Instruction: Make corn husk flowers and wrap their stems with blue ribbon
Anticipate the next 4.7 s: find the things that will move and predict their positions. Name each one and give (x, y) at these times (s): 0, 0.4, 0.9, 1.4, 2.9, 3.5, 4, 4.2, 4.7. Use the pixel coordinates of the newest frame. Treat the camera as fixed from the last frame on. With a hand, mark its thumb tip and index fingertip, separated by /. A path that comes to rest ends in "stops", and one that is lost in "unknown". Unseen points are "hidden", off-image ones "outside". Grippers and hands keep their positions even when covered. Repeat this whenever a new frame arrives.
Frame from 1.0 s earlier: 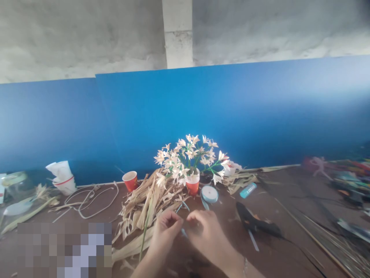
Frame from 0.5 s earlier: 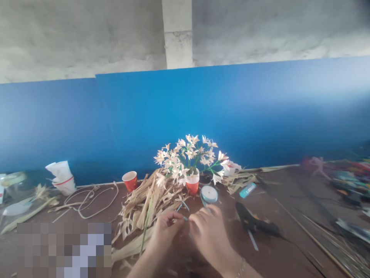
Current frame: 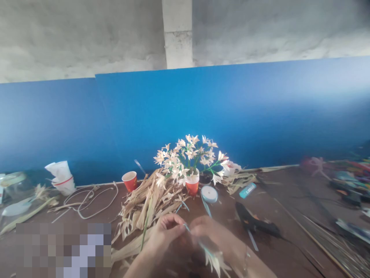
corn husk flower sprig on a long stem: (199, 242) (190, 232) (188, 231) (186, 230) (181, 219) (182, 220) (181, 218) (183, 222) (184, 223)
light blue ribbon: (207, 208) hidden hidden hidden (204, 203) (204, 204) (202, 202) (189, 241) (195, 247)
single husk flower with blue stem: (179, 208) (179, 208) (180, 211) (192, 215) hidden hidden hidden hidden hidden
left hand: (185, 225)/(182, 228) (182, 219)/(179, 223) (180, 215)/(176, 222) (177, 215)/(173, 220) (181, 216)/(177, 220) (183, 218)/(180, 224) (181, 215)/(178, 218) (181, 218)/(179, 218) (182, 216)/(179, 223)
right hand: (192, 235)/(193, 241) (193, 214)/(189, 215) (185, 212)/(179, 213) (192, 217)/(187, 212) (188, 218)/(186, 226) (185, 226)/(183, 225) (188, 217)/(184, 223) (184, 222)/(183, 229) (185, 227)/(182, 224)

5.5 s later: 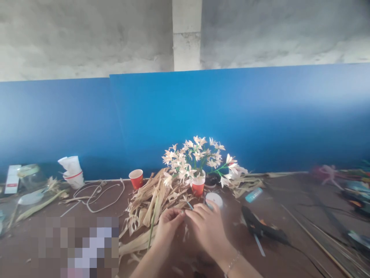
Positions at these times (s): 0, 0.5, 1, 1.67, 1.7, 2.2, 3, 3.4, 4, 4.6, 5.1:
corn husk flower sprig on a long stem: (185, 215) (185, 213) (186, 214) (186, 213) (186, 213) (193, 224) (187, 215) (187, 215) (187, 215) (195, 229) (186, 217)
light blue ribbon: (200, 247) (200, 247) (198, 248) (190, 240) (190, 240) (190, 243) (192, 241) (190, 239) (191, 246) (193, 249) (187, 240)
left hand: (186, 212)/(183, 217) (187, 215)/(182, 217) (189, 216)/(183, 220) (185, 212)/(184, 216) (185, 212)/(184, 215) (188, 218)/(185, 217) (188, 216)/(184, 219) (189, 215)/(185, 219) (188, 215)/(185, 220) (189, 219)/(186, 224) (186, 216)/(181, 221)
right hand: (191, 215)/(185, 214) (193, 214)/(186, 214) (195, 213)/(188, 213) (193, 214)/(187, 215) (192, 214)/(186, 215) (192, 223)/(190, 226) (194, 215)/(190, 220) (194, 215)/(190, 221) (194, 215)/(190, 221) (192, 227)/(191, 231) (191, 222)/(187, 221)

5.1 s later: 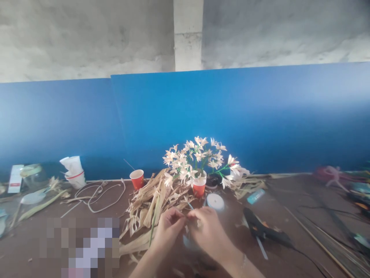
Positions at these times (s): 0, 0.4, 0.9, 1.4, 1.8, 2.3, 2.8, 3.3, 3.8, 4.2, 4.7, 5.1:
corn husk flower sprig on a long stem: (187, 218) (187, 217) (187, 217) (189, 222) (197, 234) (188, 216) (188, 216) (188, 217) (198, 237) (187, 218) stops
light blue ribbon: (187, 242) (188, 242) (188, 240) (189, 238) (190, 242) (191, 241) (196, 245) (195, 244) (197, 248) (190, 241) (195, 246) (194, 244)
right hand: (191, 223)/(188, 222) (193, 219)/(189, 224) (194, 218)/(189, 221) (190, 224)/(188, 228) (191, 227)/(189, 236) (195, 218)/(191, 223) (195, 216)/(191, 221) (195, 217)/(192, 224) (193, 229)/(192, 232) (194, 220)/(190, 223) stops

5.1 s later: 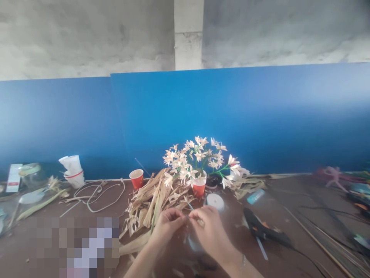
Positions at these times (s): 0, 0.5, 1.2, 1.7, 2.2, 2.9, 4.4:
corn husk flower sprig on a long stem: (188, 217) (186, 217) (200, 239) (186, 218) stops
light blue ribbon: (194, 245) (187, 236) (196, 243) (189, 235) (191, 239) (192, 239) (189, 235)
right hand: (194, 218)/(190, 223) (195, 216)/(188, 221) (191, 222)/(194, 231) (192, 218)/(188, 221) (193, 217)/(189, 221) (193, 223)/(190, 215) (193, 218)/(190, 225)

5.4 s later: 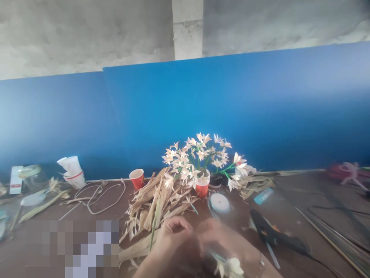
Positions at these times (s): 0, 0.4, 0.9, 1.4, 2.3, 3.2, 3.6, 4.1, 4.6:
corn husk flower sprig on a long stem: (214, 253) (205, 242) (199, 243) (201, 245) (196, 240) (189, 225) (189, 223) (197, 236) (191, 227)
left hand: (195, 231)/(189, 234) (189, 222)/(184, 231) (186, 222)/(182, 230) (185, 221)/(182, 230) (185, 222)/(181, 230) (188, 218)/(182, 226) (190, 220)/(185, 225) stops
right hand: (198, 241)/(199, 248) (199, 214)/(199, 221) (195, 212)/(195, 216) (197, 215)/(197, 218) (190, 239)/(187, 238) (195, 227)/(192, 234) (195, 221)/(191, 230) (196, 234)/(192, 234) (197, 226)/(194, 230)

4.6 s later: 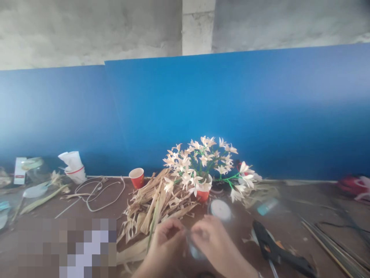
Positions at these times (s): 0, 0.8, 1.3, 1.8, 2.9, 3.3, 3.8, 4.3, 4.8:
corn husk flower sprig on a long stem: (188, 236) (190, 236) (191, 241) (187, 232) (188, 230) (199, 248) (187, 229) stops
light blue ribbon: (195, 252) (199, 256) (200, 260) hidden hidden (208, 252) (200, 210) stops
left hand: (187, 231)/(183, 235) (187, 230)/(183, 234) (190, 233)/(186, 239) (190, 228)/(184, 229) (188, 224)/(185, 230) (189, 231)/(184, 237) (187, 223)/(183, 233) (187, 226)/(182, 232) (187, 232)/(183, 234)
right hand: (195, 234)/(191, 238) (196, 233)/(193, 239) (197, 245)/(193, 240) (200, 226)/(193, 236) (199, 227)/(193, 234) (197, 244)/(192, 247) (197, 228)/(193, 239) (198, 225)/(196, 236) (199, 225)/(195, 235)

